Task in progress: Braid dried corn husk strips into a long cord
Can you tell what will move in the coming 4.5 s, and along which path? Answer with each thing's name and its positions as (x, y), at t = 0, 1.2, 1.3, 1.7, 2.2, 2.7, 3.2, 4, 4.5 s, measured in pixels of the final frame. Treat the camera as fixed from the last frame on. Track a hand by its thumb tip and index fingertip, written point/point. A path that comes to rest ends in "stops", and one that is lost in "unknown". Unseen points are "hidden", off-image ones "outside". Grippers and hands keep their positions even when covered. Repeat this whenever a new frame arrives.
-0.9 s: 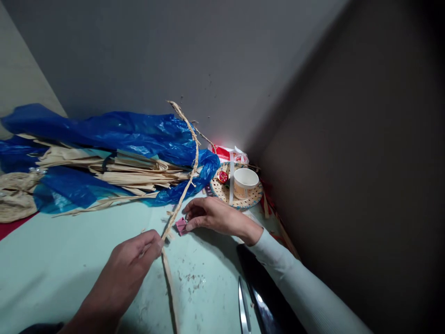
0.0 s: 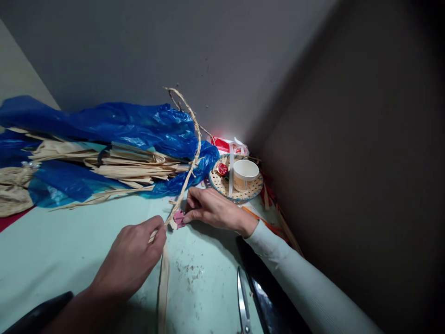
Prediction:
braided corn husk cord: (182, 193) (189, 189) (188, 189) (188, 188) (185, 186) (186, 184) (184, 186) (171, 196) (168, 196)
left hand: (165, 224)/(161, 241) (166, 223)/(160, 238) (167, 222)/(161, 238) (165, 221)/(166, 232) (166, 223)/(172, 225) (166, 223)/(173, 224) (163, 227)/(176, 224) (183, 236)/(178, 240) (180, 241)/(171, 251)
right hand: (180, 222)/(197, 209) (178, 221)/(192, 211) (178, 220)/(190, 211) (177, 227)/(183, 216) (183, 228)/(183, 218) (179, 221)/(186, 219) (177, 217)/(183, 217) (183, 239)/(182, 250) (180, 243)/(172, 255)

